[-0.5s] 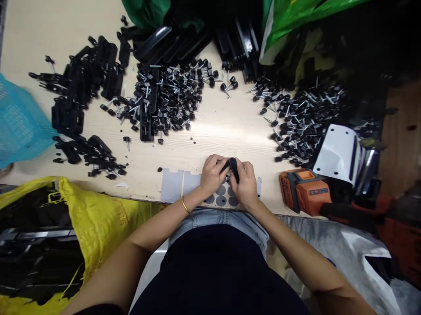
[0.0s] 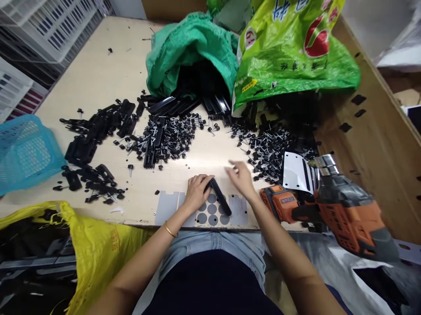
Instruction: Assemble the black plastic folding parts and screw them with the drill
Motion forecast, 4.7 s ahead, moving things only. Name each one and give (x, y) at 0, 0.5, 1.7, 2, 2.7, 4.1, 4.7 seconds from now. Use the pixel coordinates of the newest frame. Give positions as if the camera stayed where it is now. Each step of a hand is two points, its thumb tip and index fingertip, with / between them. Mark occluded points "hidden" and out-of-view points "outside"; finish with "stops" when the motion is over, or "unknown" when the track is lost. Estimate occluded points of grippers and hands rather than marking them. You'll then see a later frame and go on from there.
black plastic channel bar: (220, 197) (216, 188) (216, 196) (217, 203) (216, 202) (207, 180) (207, 180)
short black plastic link: (207, 186) (201, 182) (219, 232) (223, 242) (216, 239) (192, 189) (192, 189)
long black forked arm: hidden hidden (241, 165) (240, 168) (240, 177) (234, 189) (234, 189)
left hand: (209, 187)/(214, 176) (202, 182)/(205, 171) (217, 204)/(219, 195) (216, 214)/(216, 204) (211, 212)/(214, 202) (185, 156)/(189, 156) (187, 169)/(187, 168)
right hand: (228, 165)/(229, 158) (249, 122)/(254, 126) (229, 173)/(223, 182) (227, 177)/(221, 189) (231, 178)/(224, 188) (234, 151)/(233, 147) (229, 174)/(232, 172)

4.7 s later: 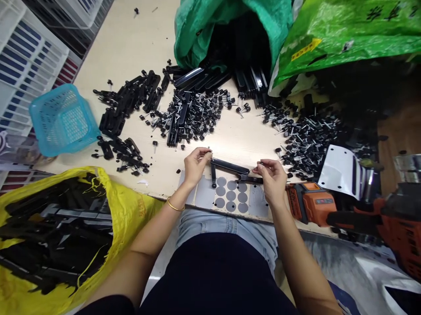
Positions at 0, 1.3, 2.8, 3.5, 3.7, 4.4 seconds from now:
black plastic channel bar: (231, 167) (231, 169) (225, 189) (220, 170) (218, 169) (222, 164)
short black plastic link: (213, 174) (213, 178) (195, 177) hidden hidden hidden
long black forked arm: (257, 180) (274, 188) (249, 204) (248, 191) (243, 193) (239, 205)
left hand: (212, 154)/(211, 152) (218, 165)/(221, 160) (225, 192)/(241, 178) (202, 151)/(208, 158) (203, 148)/(206, 157) (224, 167)/(218, 155)
right hand: (258, 165)/(261, 162) (248, 184)/(245, 169) (250, 204)/(259, 202) (258, 189)/(258, 194) (253, 192)/(253, 197) (223, 173)/(224, 159)

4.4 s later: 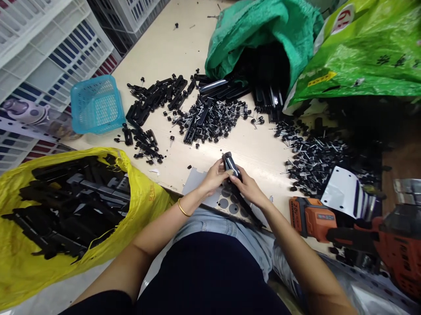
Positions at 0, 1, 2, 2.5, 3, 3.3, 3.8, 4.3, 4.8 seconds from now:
black plastic channel bar: (232, 167) (222, 171) (231, 172) (245, 189) (228, 201) (224, 223) (241, 197) (246, 163) (255, 137)
short black plastic link: hidden hidden (218, 171) (229, 165) (201, 176) (194, 193) hidden hidden hidden
long black forked arm: (245, 206) hidden (251, 211) (262, 222) (244, 219) (240, 236) (256, 213) hidden hidden
left hand: (234, 169)/(230, 159) (212, 154)/(217, 168) (215, 160)/(215, 144) (238, 188)/(256, 180) (221, 200)/(226, 194) (223, 234)/(221, 223) (258, 217)/(258, 201) (256, 174)/(257, 158) (271, 154)/(275, 141)
right hand: (233, 176)/(234, 163) (224, 183)/(226, 163) (231, 172)/(226, 160) (241, 188)/(235, 182) (247, 223)/(255, 226) (248, 237)/(253, 252) (266, 208)/(242, 219) (274, 126)/(273, 124) (278, 101)/(277, 104)

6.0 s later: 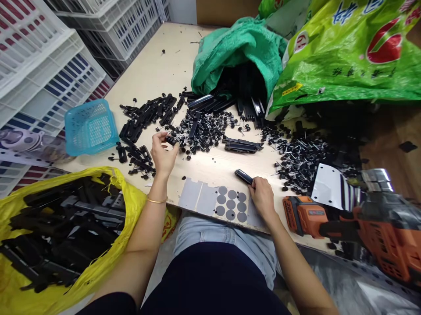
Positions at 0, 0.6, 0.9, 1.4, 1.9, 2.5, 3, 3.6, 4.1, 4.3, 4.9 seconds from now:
black plastic channel bar: (245, 179) (248, 177) (248, 175) (247, 173) (253, 183) (249, 185) (243, 188) (242, 188) (243, 188) (243, 189) (239, 191)
flat black pronged plate: (171, 141) (209, 168) (212, 125) (216, 123) stops
short black plastic link: hidden hidden hidden (150, 144) (224, 189) (219, 155) (232, 183) (234, 181) (235, 183) (235, 182) (225, 179)
left hand: (176, 144)/(165, 132) (207, 147)/(207, 146) (195, 129)/(192, 126) (156, 146)/(150, 145) (225, 191)/(223, 182) (223, 160)/(223, 156) (234, 183)/(235, 179) (236, 183)/(238, 178) (237, 181)/(241, 176) (238, 181)/(242, 178) (226, 178)/(230, 172)
right hand: (251, 185)/(252, 187) (251, 185)/(254, 187) (250, 183)/(254, 187) (248, 181)/(252, 184) (254, 192)/(258, 195) (249, 192)/(250, 178) (242, 193)/(242, 178) (240, 193)/(240, 177) (242, 193)/(242, 175) (241, 195)/(242, 176) (295, 117)/(298, 115)

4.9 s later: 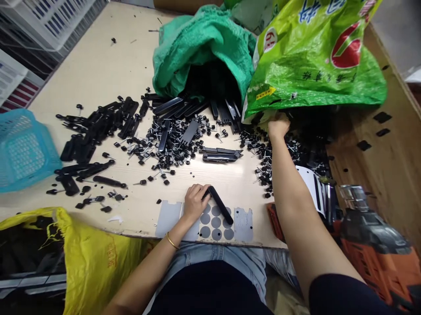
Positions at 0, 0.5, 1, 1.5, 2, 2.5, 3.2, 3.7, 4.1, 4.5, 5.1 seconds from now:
black plastic channel bar: (222, 206) (220, 202) (209, 208) (216, 208) (218, 220) (220, 224) (223, 221) (216, 204) (219, 198) (212, 200) (212, 200)
short black plastic link: (206, 193) (204, 192) (210, 216) (219, 250) (222, 271) hidden hidden (199, 241) (195, 223) (192, 207) (192, 207)
long black forked arm: hidden (257, 135) (244, 187) (250, 190) (242, 193) (240, 195) (249, 197) (244, 196) (244, 213) stops
left hand: (207, 192)/(211, 185) (207, 190)/(209, 184) (195, 203)/(198, 189) (220, 213)/(218, 207) (220, 230)/(220, 219) (218, 237)/(218, 228) (213, 231)/(217, 226) (210, 211)/(212, 205) (216, 200)/(226, 192) (170, 182)/(175, 177) (180, 179)/(176, 171)
right hand: (270, 117)/(272, 115) (263, 148)/(263, 141) (245, 202)/(248, 195) (245, 194)/(234, 199) (236, 197)/(234, 212) (230, 200)/(221, 214) (241, 201)/(234, 214) (230, 199)/(226, 211) (260, 172)/(262, 165) (262, 156)/(262, 155) (249, 181)/(251, 174)

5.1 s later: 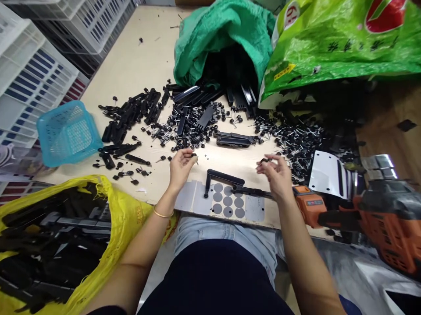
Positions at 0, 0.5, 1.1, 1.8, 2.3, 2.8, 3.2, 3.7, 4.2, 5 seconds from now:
black plastic channel bar: (226, 178) (225, 177) (226, 177) (225, 178) (216, 176) (214, 175) (212, 180) (228, 190) (221, 203) (230, 204)
short black plastic link: (207, 185) (207, 184) (207, 185) (207, 182) (209, 179) (207, 179) (197, 185) (210, 203) (189, 184) hidden
long black forked arm: (257, 192) (266, 192) (266, 196) (267, 196) (250, 192) (251, 197) (245, 199) (252, 205) (242, 216) (250, 200)
black-headed metal pin: (194, 156) (204, 165) hidden hidden hidden hidden hidden hidden hidden hidden
left hand: (197, 157)/(193, 151) (207, 167)/(205, 163) (210, 171)/(210, 171) (212, 188)/(205, 171) (211, 185)/(204, 168) (213, 185)/(208, 168) (199, 182)/(200, 165) (213, 188)/(233, 183) (216, 211)/(232, 196) (248, 221)/(239, 185)
right hand: (263, 162)/(265, 156) (241, 182)/(242, 181) (241, 187)/(240, 179) (236, 190)/(238, 176) (223, 180)/(209, 164) (221, 181)/(207, 168) (229, 184)/(222, 168) (247, 207)/(246, 202) (243, 225)/(255, 221) (237, 174)/(235, 168)

